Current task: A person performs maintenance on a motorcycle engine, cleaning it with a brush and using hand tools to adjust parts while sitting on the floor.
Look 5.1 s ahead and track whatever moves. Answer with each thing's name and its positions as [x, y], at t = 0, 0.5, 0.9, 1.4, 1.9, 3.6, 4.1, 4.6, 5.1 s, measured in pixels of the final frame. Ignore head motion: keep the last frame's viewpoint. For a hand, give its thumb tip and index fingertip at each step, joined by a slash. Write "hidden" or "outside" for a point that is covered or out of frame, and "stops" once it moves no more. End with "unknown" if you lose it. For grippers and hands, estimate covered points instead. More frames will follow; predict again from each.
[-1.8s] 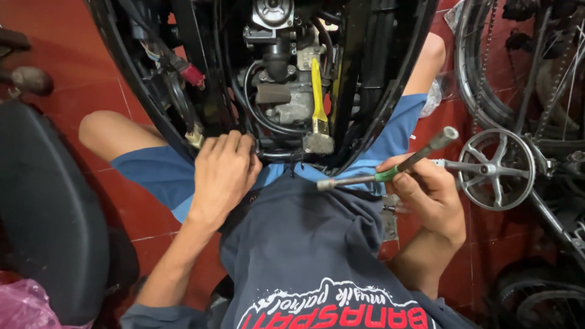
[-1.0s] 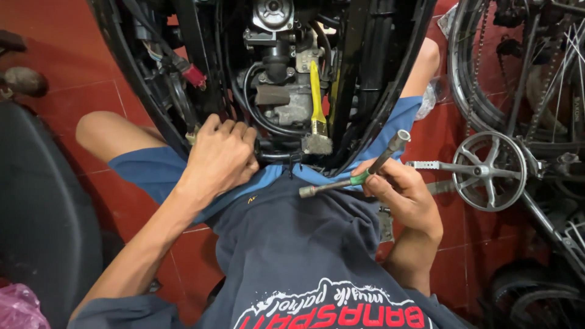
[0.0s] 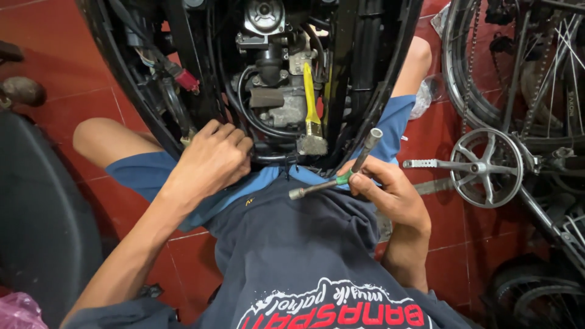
Y-shaped socket wrench with green center: [345, 178] [343, 178] [348, 170] [292, 151] [290, 143] [273, 120] [274, 121] [283, 123] [287, 123]
left hand: [247, 164]/[242, 149] [251, 156]/[241, 142] [253, 153]/[245, 146] [264, 141]/[258, 130] [237, 97]/[253, 86] [251, 135]/[252, 127] [252, 138]/[253, 127] [269, 138]/[261, 128] [266, 140]/[267, 125]
right hand: [354, 176]/[341, 176] [352, 176]/[341, 175] [357, 172]/[346, 168] [281, 158]/[280, 145] [279, 148]/[276, 135] unknown

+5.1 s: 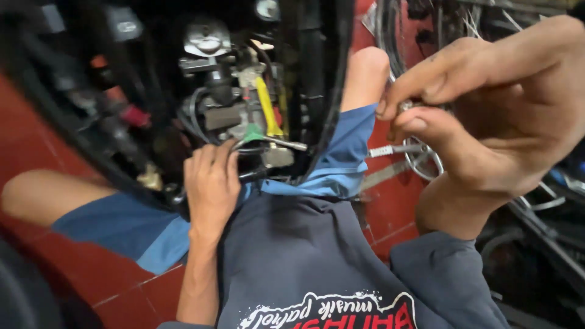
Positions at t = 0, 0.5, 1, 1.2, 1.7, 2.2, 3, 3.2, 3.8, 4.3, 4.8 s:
Y-shaped socket wrench with green center: [253, 134] [252, 136] [247, 146] [250, 146] [251, 139] [255, 140] [249, 142] [241, 138] [249, 137] [248, 136] [230, 143]
left hand: [235, 154]/[233, 139] [237, 158]/[234, 148] [237, 161]/[233, 155] [241, 159]/[235, 156] [242, 152]/[236, 150] [243, 151]/[239, 146] [234, 155]/[232, 147] [226, 152]/[225, 144] [233, 149]/[229, 142] [234, 152]/[231, 146] [215, 159]/[215, 151]
right hand: [408, 116]/[449, 93] [455, 119]/[439, 119] [331, 158]/[333, 155] [307, 188]/[311, 179] [303, 182]/[308, 178] [297, 178]/[305, 171] [305, 178]/[315, 170] [319, 192]/[327, 185] [267, 196]/[266, 196] [246, 180]/[261, 181] [266, 163]/[258, 159]

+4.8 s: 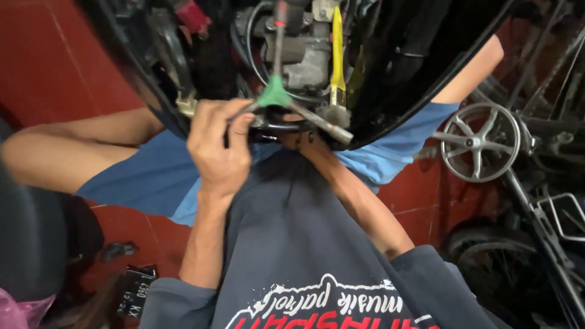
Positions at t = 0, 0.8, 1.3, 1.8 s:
orange-handled screwdriver: hidden hidden [294, 140] [400, 207]
right hand: [286, 117]/[278, 110] [272, 115]/[276, 102] [316, 164]/[315, 154] [442, 230]/[434, 227]

